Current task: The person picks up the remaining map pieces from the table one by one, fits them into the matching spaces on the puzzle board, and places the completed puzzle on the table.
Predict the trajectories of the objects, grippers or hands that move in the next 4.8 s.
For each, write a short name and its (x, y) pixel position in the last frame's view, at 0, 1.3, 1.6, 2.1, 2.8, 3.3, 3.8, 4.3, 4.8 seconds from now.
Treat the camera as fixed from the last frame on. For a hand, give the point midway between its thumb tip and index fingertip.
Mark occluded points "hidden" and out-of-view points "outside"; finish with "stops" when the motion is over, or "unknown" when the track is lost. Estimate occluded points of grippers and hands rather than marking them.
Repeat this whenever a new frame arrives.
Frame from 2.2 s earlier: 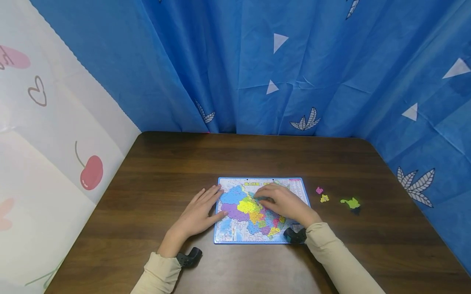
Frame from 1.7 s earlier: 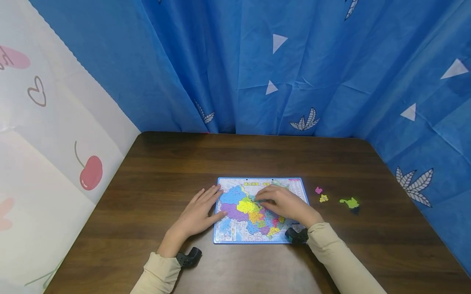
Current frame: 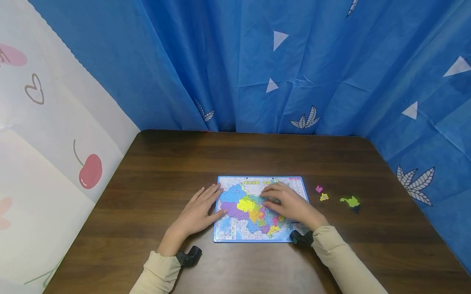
right hand: (261, 204) (280, 203) (288, 202) (302, 201) (321, 199) (333, 200) (344, 201) (350, 204) (349, 206)

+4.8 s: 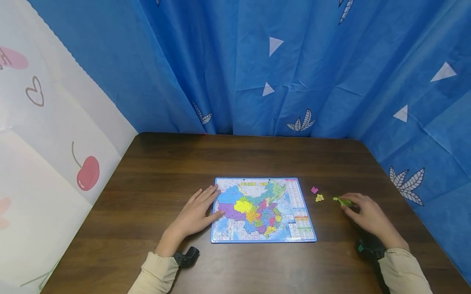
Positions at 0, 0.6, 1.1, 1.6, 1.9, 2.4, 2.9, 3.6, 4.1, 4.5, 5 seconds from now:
lime green map puzzle piece: (344, 202) (340, 201) (334, 196) (324, 190) (317, 187) (307, 184) (296, 183) (286, 184) (281, 185) stops
right hand: (343, 206) (341, 205) (335, 199) (324, 194) (317, 190) (307, 187) (295, 186) (283, 186) (278, 188) stops

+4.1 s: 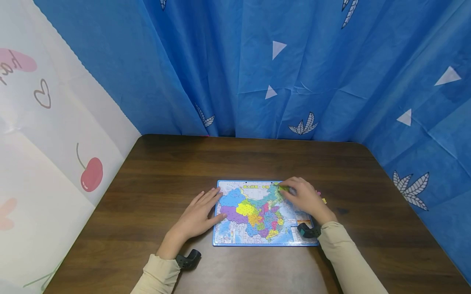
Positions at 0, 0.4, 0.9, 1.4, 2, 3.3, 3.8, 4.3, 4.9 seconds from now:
right hand: (280, 190) (278, 191) (277, 192) (277, 193) (277, 194) (302, 197) (310, 198) (319, 201) (323, 202)

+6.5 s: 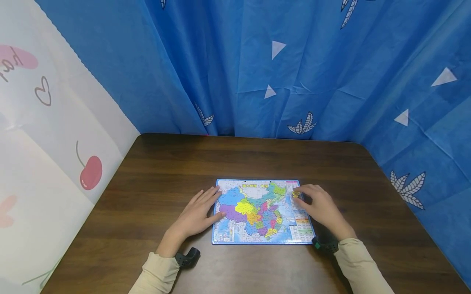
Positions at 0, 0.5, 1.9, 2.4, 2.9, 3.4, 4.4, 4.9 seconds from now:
small yellow map puzzle piece: (295, 194) (284, 197) (271, 203) stops
right hand: (296, 198) (283, 203) (268, 208) (268, 207) (267, 208) (268, 208) (268, 209) (276, 204)

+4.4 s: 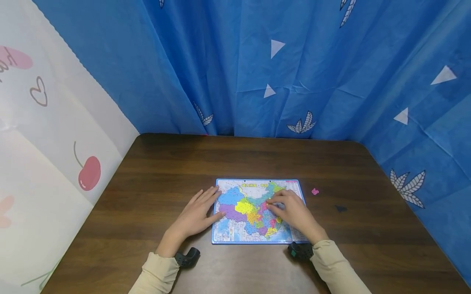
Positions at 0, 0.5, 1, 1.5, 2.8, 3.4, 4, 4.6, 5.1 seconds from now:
small pink map puzzle piece: (315, 191) (315, 191) (315, 191) (315, 191) (312, 199) (310, 199) (296, 195) (283, 196) (278, 198)
right hand: (267, 208) (276, 203) (295, 195) (309, 194) (313, 202) (311, 200) (294, 198) (280, 201) (274, 202)

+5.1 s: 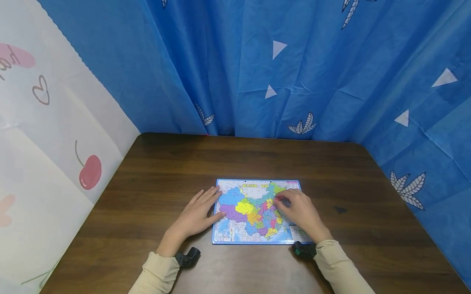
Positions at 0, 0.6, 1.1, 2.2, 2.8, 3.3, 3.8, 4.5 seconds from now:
right hand: (275, 203) (275, 201) (275, 201) (274, 203) (275, 203) (294, 203) (316, 206) (336, 212)

